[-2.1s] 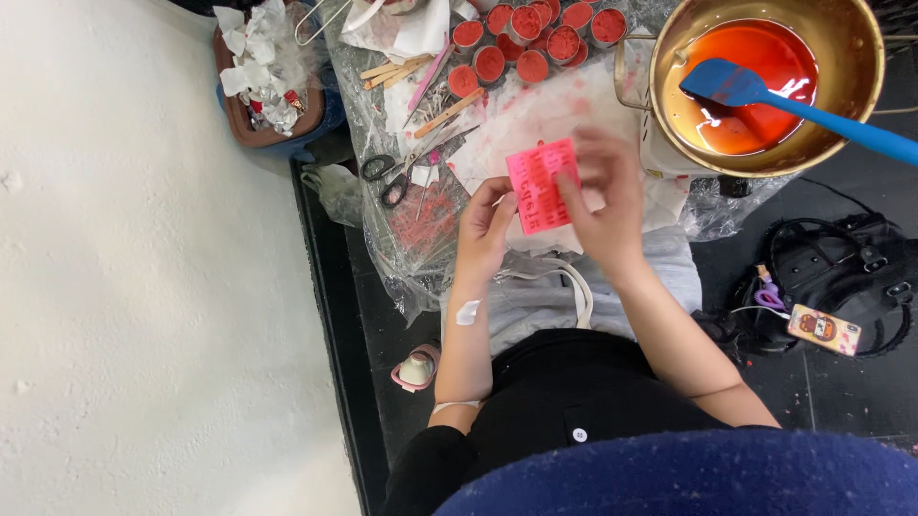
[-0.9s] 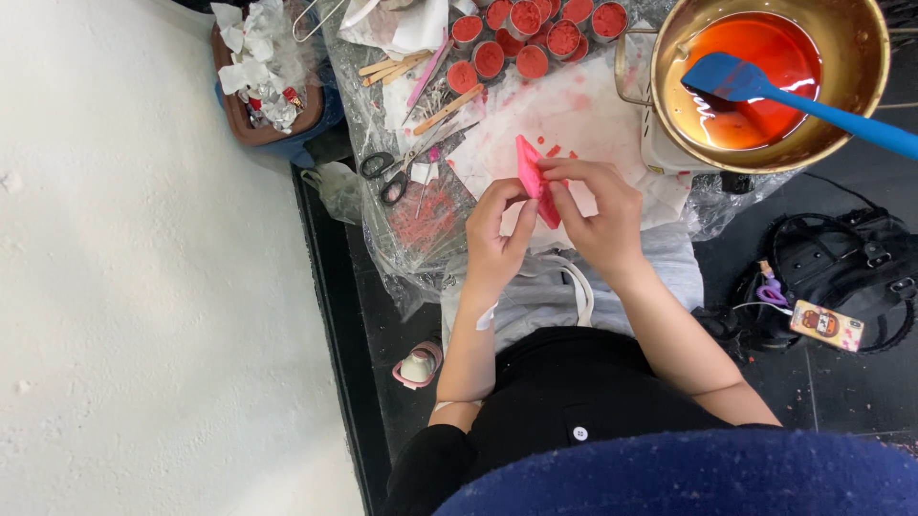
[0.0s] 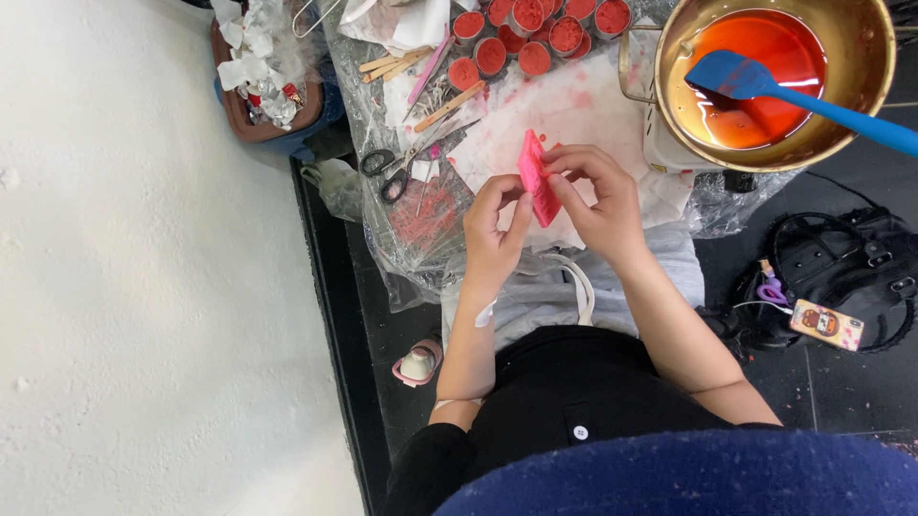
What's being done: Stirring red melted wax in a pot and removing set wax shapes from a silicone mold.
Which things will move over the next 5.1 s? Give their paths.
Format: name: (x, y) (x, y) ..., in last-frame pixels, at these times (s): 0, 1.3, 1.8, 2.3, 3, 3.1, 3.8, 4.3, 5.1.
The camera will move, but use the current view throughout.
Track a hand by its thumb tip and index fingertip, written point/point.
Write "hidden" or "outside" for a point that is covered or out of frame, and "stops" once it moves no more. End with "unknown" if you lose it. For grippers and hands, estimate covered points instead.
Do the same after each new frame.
pink silicone mold: (538, 178) (517, 167) (475, 170) (479, 169) (487, 168) (491, 165) (503, 163) (518, 155) (517, 167)
left hand: (528, 195)/(524, 185) (500, 187)/(496, 179) (462, 181)/(459, 175) (466, 181)/(462, 175) (470, 182)/(466, 173) (472, 182)/(466, 171) (485, 180)/(483, 170) (508, 188)/(507, 179) (513, 193)/(518, 172)
right hand: (555, 180)/(549, 171) (562, 162)/(557, 157) (554, 158)/(558, 153) (547, 169)/(549, 162) (561, 152)/(558, 144) (559, 155)/(555, 148) (536, 180)/(537, 161) (528, 193)/(538, 169) (524, 201)/(535, 175)

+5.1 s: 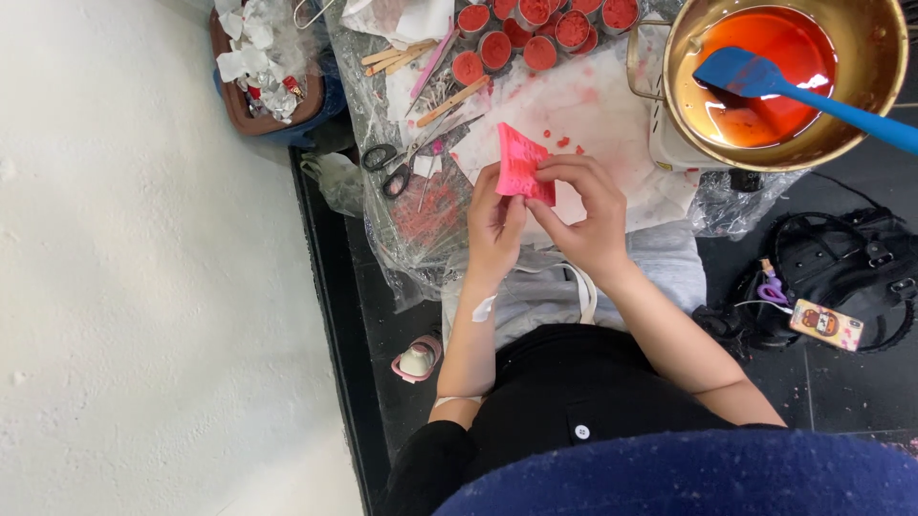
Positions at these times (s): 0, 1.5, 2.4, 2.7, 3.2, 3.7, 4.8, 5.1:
pink silicone mold: (524, 165) (530, 163) (528, 161) (507, 157) (491, 162) (492, 164) (519, 161) (518, 169)
left hand: (519, 192)/(524, 170) (537, 195)/(536, 178) (524, 193)/(522, 174) (497, 187)/(497, 170) (485, 185)/(483, 173) (484, 187)/(483, 175) (523, 198)/(511, 173) (529, 199)/(519, 177)
right hand: (530, 200)/(543, 174) (549, 191)/(552, 174) (562, 182)/(561, 171) (562, 177)/(562, 169) (568, 173)/(569, 166) (571, 180)/(563, 174) (538, 196)/(544, 181) (540, 196)/(547, 175)

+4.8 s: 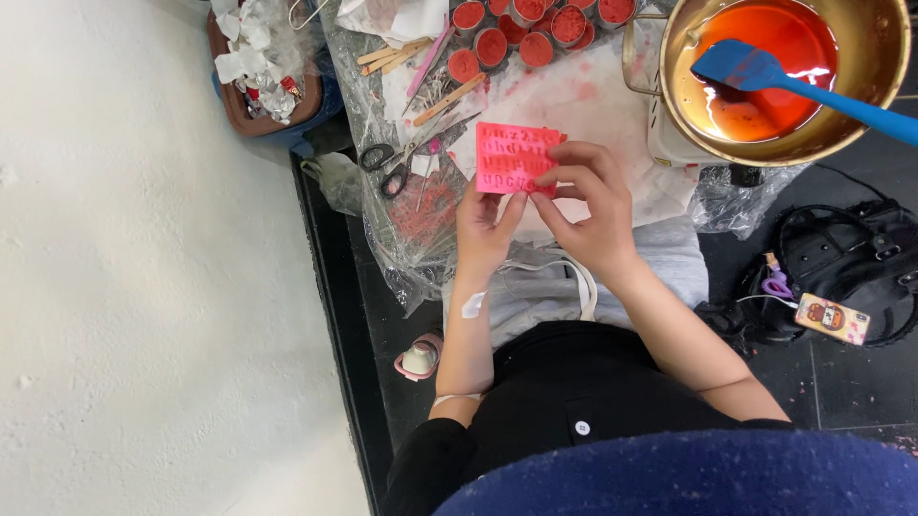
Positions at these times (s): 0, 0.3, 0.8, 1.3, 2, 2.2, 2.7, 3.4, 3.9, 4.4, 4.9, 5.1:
pink silicone mold: (516, 159) (514, 167) (509, 171) (510, 170) (512, 159) (495, 159) (502, 155) (504, 161) (506, 162) (619, 148) (635, 134) (644, 123)
gold two-handled pot: (782, 64) (782, 64) (782, 64) (782, 64) (782, 64) (782, 64) (782, 64) (782, 64) (782, 64) (782, 64) (770, 102) (770, 93)
blue silicone spatula: (798, 87) (798, 87) (798, 87) (798, 87) (798, 87) (798, 87) (798, 87) (798, 87) (798, 87) (798, 87) (843, 145) (844, 138)
small red wax shape: hidden hidden hidden hidden (560, 163) (547, 190) (560, 203) stops
left hand: (521, 196)/(509, 171) (527, 197)/(516, 175) (532, 198)/(518, 176) (531, 196)/(519, 179) (506, 193)/(496, 172) (483, 189)/(472, 171) (495, 188)/(483, 169) (512, 194)/(507, 176) (495, 194)/(490, 172) (583, 136)/(609, 112) (601, 121)/(618, 111) (610, 108)/(625, 97)
right hand: (535, 194)/(541, 178) (537, 194)/(543, 172) (542, 192)/(544, 171) (541, 191)/(540, 171) (568, 169)/(567, 162) (551, 201)/(557, 197) (565, 175)/(570, 157) (530, 206)/(532, 186) (630, 216)/(638, 203) outside outside outside

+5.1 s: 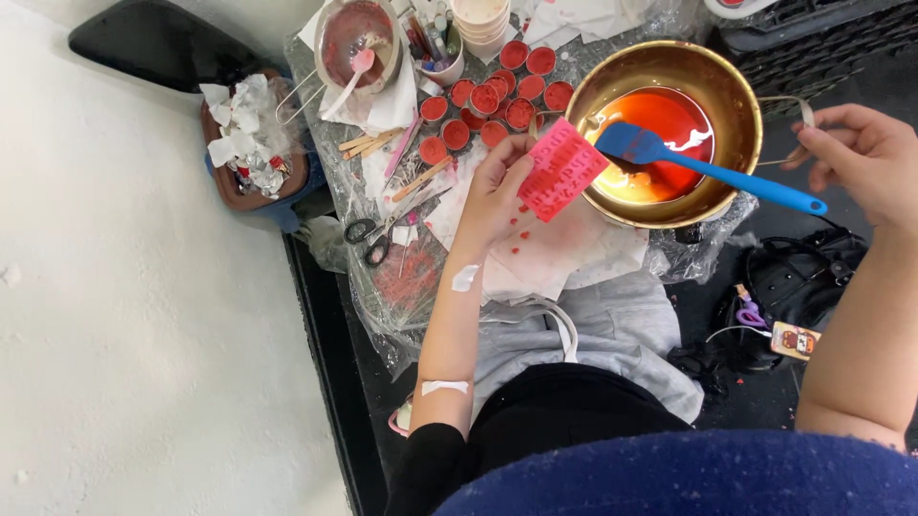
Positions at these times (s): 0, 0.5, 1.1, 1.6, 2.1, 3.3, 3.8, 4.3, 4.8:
pink silicone mold: (559, 169) (556, 55) outside outside outside outside outside (460, 222) (446, 242)
gold two-handled pot: (663, 133) (656, 67) (596, 9) (609, 13) (611, 22) (598, 31) (590, 7) (590, 7) hidden
blue silicone spatula: (706, 168) (687, 120) (602, 63) (611, 67) (614, 73) (599, 81) (586, 45) stops
left hand: (528, 160)/(540, 150) (527, 32)/(528, 24) outside outside outside outside outside (439, 236)/(439, 222) (433, 259)/(429, 238)
right hand: (805, 133)/(803, 138) (778, 111)/(776, 120) (671, 89)/(677, 109) (677, 97)/(685, 121) (685, 93)/(695, 116) (673, 94)/(683, 117) (714, 163)/(725, 164) (478, 241)/(487, 210) (479, 242)/(475, 220)

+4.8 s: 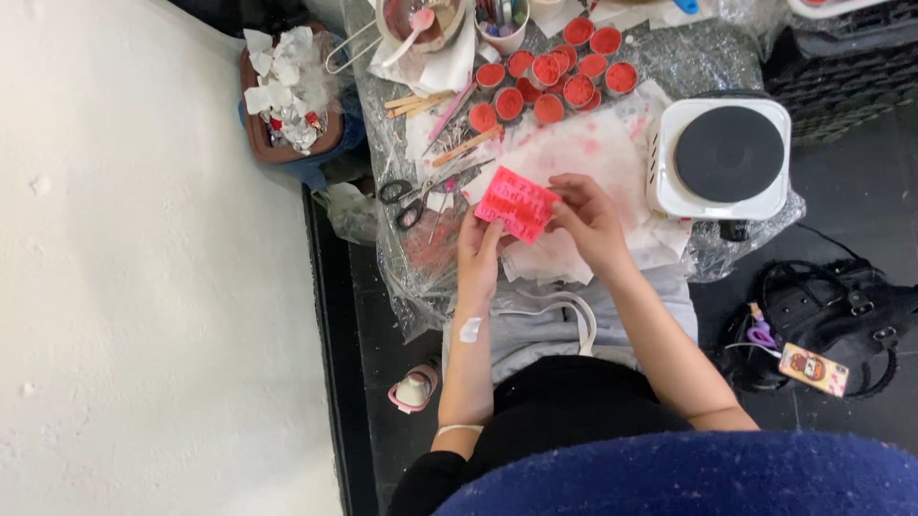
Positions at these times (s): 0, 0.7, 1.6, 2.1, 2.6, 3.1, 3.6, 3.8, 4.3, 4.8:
pink silicone mold: (516, 205) (520, 219) (530, 223) (538, 234) (536, 233) (530, 237) (534, 235) (530, 239) (530, 226) (535, 223)
left hand: (498, 221)/(496, 200) (510, 223)/(509, 208) (532, 224)/(522, 218) (536, 229)/(535, 217) (530, 228)/(536, 217) (522, 226)/(532, 218) (521, 226)/(532, 218) (519, 228)/(532, 219) (525, 221)/(537, 211) (537, 221)/(543, 216)
right hand: (553, 208)/(551, 186) (558, 203)/(556, 184) (566, 216)/(560, 201) (567, 216)/(560, 194) (562, 216)/(567, 204) (556, 219)/(554, 210) (556, 219)/(558, 209) (554, 223)/(556, 212) (557, 215)/(557, 204) (550, 217)/(561, 199)

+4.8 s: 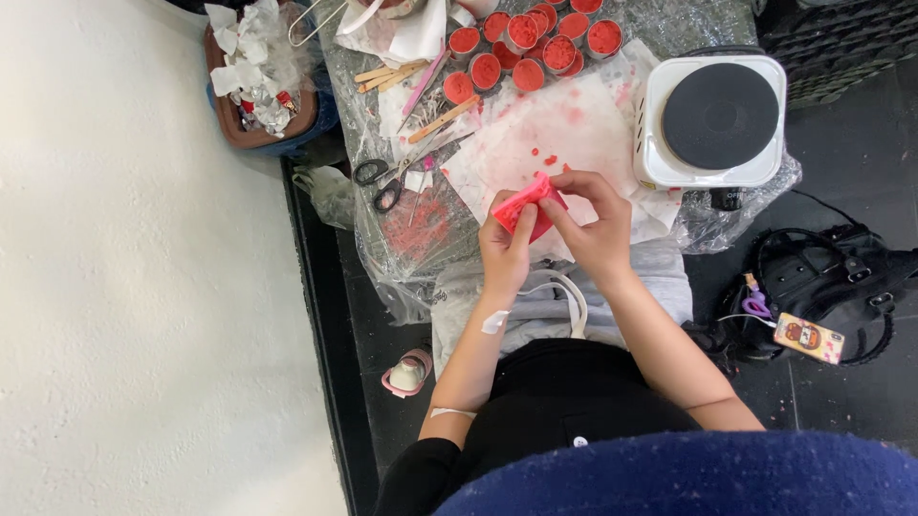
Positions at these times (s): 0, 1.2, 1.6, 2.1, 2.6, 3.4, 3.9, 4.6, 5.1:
pink silicone mold: (529, 208) (524, 209) (526, 213) (514, 209) (467, 202) (471, 199) (477, 199) (476, 201) (459, 189)
left hand: (532, 205)/(538, 200) (529, 204)/(535, 193) (527, 205)/(537, 194) (508, 201)/(515, 194) (464, 194)/(468, 188) (469, 193)/(473, 188) (475, 193)/(479, 187) (474, 194)/(477, 188) (456, 188)/(457, 181)
right hand: (545, 201)/(557, 182) (545, 199)/(552, 179) (552, 198)/(554, 185) (557, 189)/(553, 183) (547, 205)/(553, 203) (578, 199)/(574, 193) (565, 196)/(566, 182) (561, 193)/(567, 180) (509, 222)/(515, 216)

